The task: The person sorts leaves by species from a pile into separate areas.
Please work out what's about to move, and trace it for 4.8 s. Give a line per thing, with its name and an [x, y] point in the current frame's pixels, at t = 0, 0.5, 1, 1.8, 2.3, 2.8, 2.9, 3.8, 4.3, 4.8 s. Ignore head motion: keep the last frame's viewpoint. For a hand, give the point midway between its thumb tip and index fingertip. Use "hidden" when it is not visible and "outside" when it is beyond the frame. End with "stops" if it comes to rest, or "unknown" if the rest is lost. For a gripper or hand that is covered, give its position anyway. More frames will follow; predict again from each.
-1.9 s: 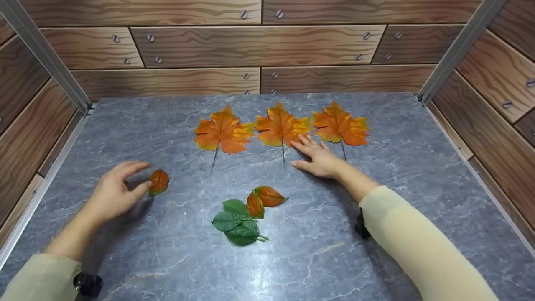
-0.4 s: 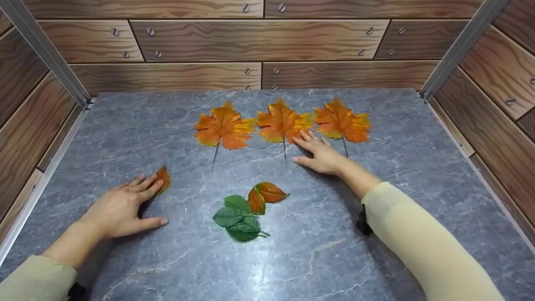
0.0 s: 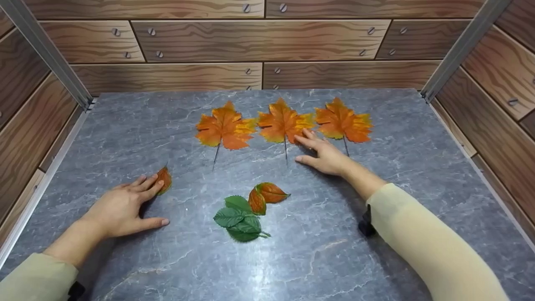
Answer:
small orange leaf: [257, 201] [257, 201] [257, 201] [256, 201] [257, 202] [258, 201] [258, 201] [213, 174] [187, 177] [185, 180]
right hand: [302, 151] [303, 148] [276, 183] [264, 198] [262, 200] [263, 199] [264, 197] [224, 172] [199, 175] [199, 179]

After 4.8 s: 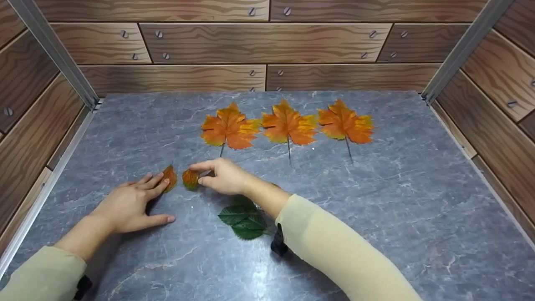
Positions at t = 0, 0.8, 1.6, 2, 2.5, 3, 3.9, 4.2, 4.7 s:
right hand: [204, 177] [203, 179] [201, 178] [206, 174] [238, 161] [278, 167] [293, 199] stops

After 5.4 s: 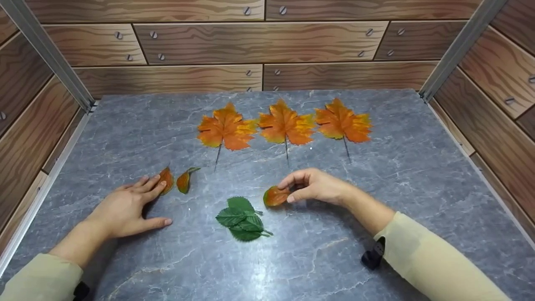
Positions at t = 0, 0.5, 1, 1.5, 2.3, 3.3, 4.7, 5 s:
small orange leaf: [276, 196] [279, 189] [262, 179] [230, 174] [207, 177] [202, 182] stops
right hand: [291, 197] [290, 190] [274, 172] [244, 162] [222, 172] [216, 175] [237, 169] [244, 177]

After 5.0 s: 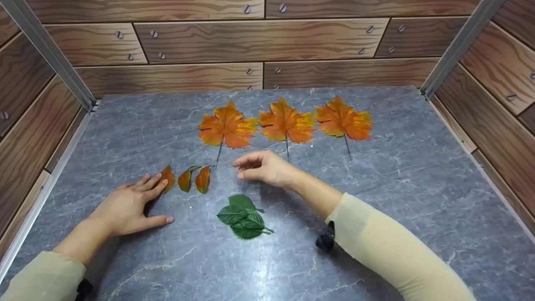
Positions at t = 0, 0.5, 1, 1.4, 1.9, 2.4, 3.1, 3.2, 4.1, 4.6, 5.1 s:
green leaf: [232, 215] [232, 215] [232, 215] [233, 214] [233, 203] [249, 178] [317, 161] [324, 162] [341, 173] stops
right hand: [244, 175] [245, 202] [245, 208] [244, 212] [248, 206] [264, 187] [325, 164] [332, 165] [348, 172] [347, 172] [357, 171]

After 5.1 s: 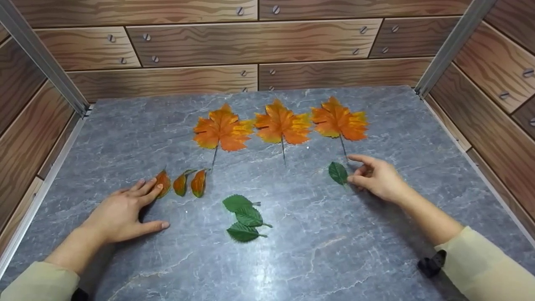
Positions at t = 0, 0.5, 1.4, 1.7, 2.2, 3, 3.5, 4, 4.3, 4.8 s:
green leaf: [242, 232] [242, 232] [242, 232] [242, 232] [242, 232] [242, 232] [242, 232] [244, 233] [243, 234] [246, 214]
right hand: [353, 171] [354, 186] [347, 195] stops

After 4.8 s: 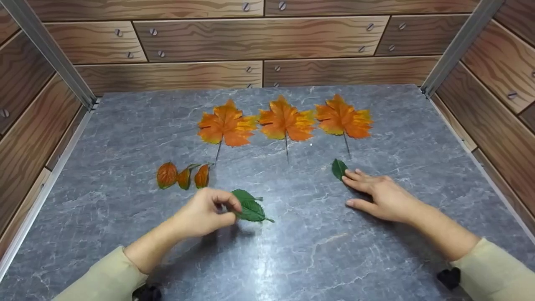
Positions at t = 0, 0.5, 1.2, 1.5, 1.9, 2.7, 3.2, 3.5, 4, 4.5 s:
green leaf: [248, 208] [269, 184] [305, 166] [311, 162] [320, 169] stops
left hand: [247, 218] [278, 179] [310, 167] [318, 166] [326, 170] [327, 171] [326, 168] [323, 163] [305, 155] [280, 164]

